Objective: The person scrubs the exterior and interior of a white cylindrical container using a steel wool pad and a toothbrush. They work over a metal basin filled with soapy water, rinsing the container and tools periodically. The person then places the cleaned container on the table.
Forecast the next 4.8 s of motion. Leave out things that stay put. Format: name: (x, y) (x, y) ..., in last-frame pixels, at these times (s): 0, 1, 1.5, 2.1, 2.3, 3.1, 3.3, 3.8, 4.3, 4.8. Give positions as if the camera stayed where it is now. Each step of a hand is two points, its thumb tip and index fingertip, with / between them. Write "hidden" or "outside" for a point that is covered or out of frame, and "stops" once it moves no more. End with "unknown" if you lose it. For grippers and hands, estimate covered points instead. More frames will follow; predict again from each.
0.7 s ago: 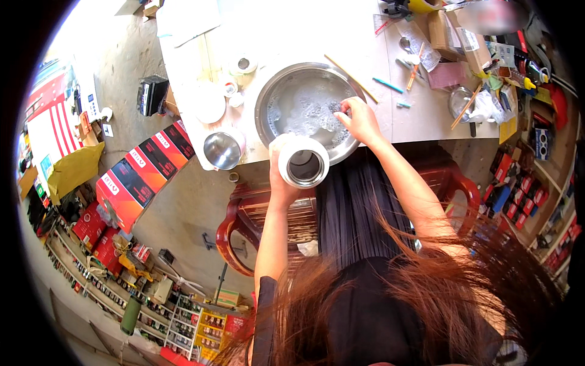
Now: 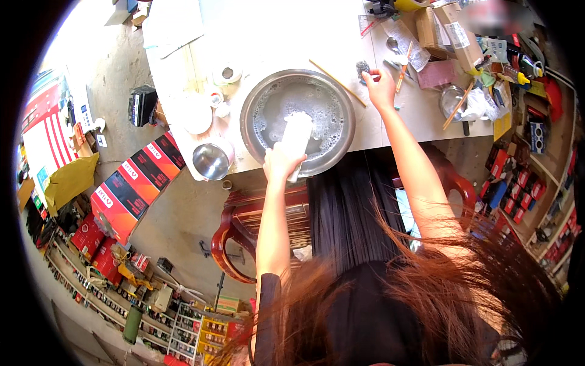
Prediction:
white cylindrical thermos: (294, 145) (311, 144) (319, 150) (328, 149) (307, 130) (259, 54) stops
large metal basin: (297, 122) (297, 122) (297, 122) (297, 122) (297, 122) (297, 122) (296, 125) (303, 119) (298, 162) (209, 264)
left hand: (303, 157)/(283, 150) (319, 166)/(297, 141) (317, 159)/(299, 139) (319, 159)/(308, 144) (312, 161)/(281, 137) (290, 160)/(283, 156) (291, 159)/(286, 154) (290, 155)/(284, 146) (283, 205)/(277, 190) (243, 280)/(238, 270)
right hand: (362, 74)/(370, 75) (300, 145)/(307, 119) (310, 119)/(303, 131) (316, 119)/(311, 130) (297, 111)/(303, 99) (254, 69)/(266, 33) (289, 72)/(306, 42) (351, 129)/(351, 123) (370, 164)/(368, 150) (255, 253)/(246, 243)

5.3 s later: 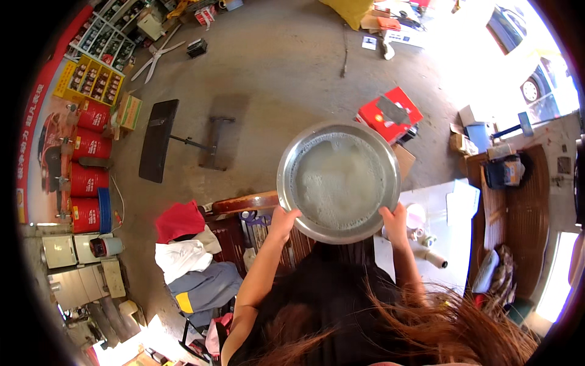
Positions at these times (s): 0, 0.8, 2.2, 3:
large metal basin: (338, 182) (244, 44) (108, 97) (83, 208)
left hand: (300, 211)/(301, 203) (232, 78)/(233, 77) (123, 106)/(123, 110) (96, 212)/(98, 216)
right hand: (383, 210)/(381, 205) (284, 40)/(284, 40) (125, 81)/(125, 82) (90, 189)/(91, 191)

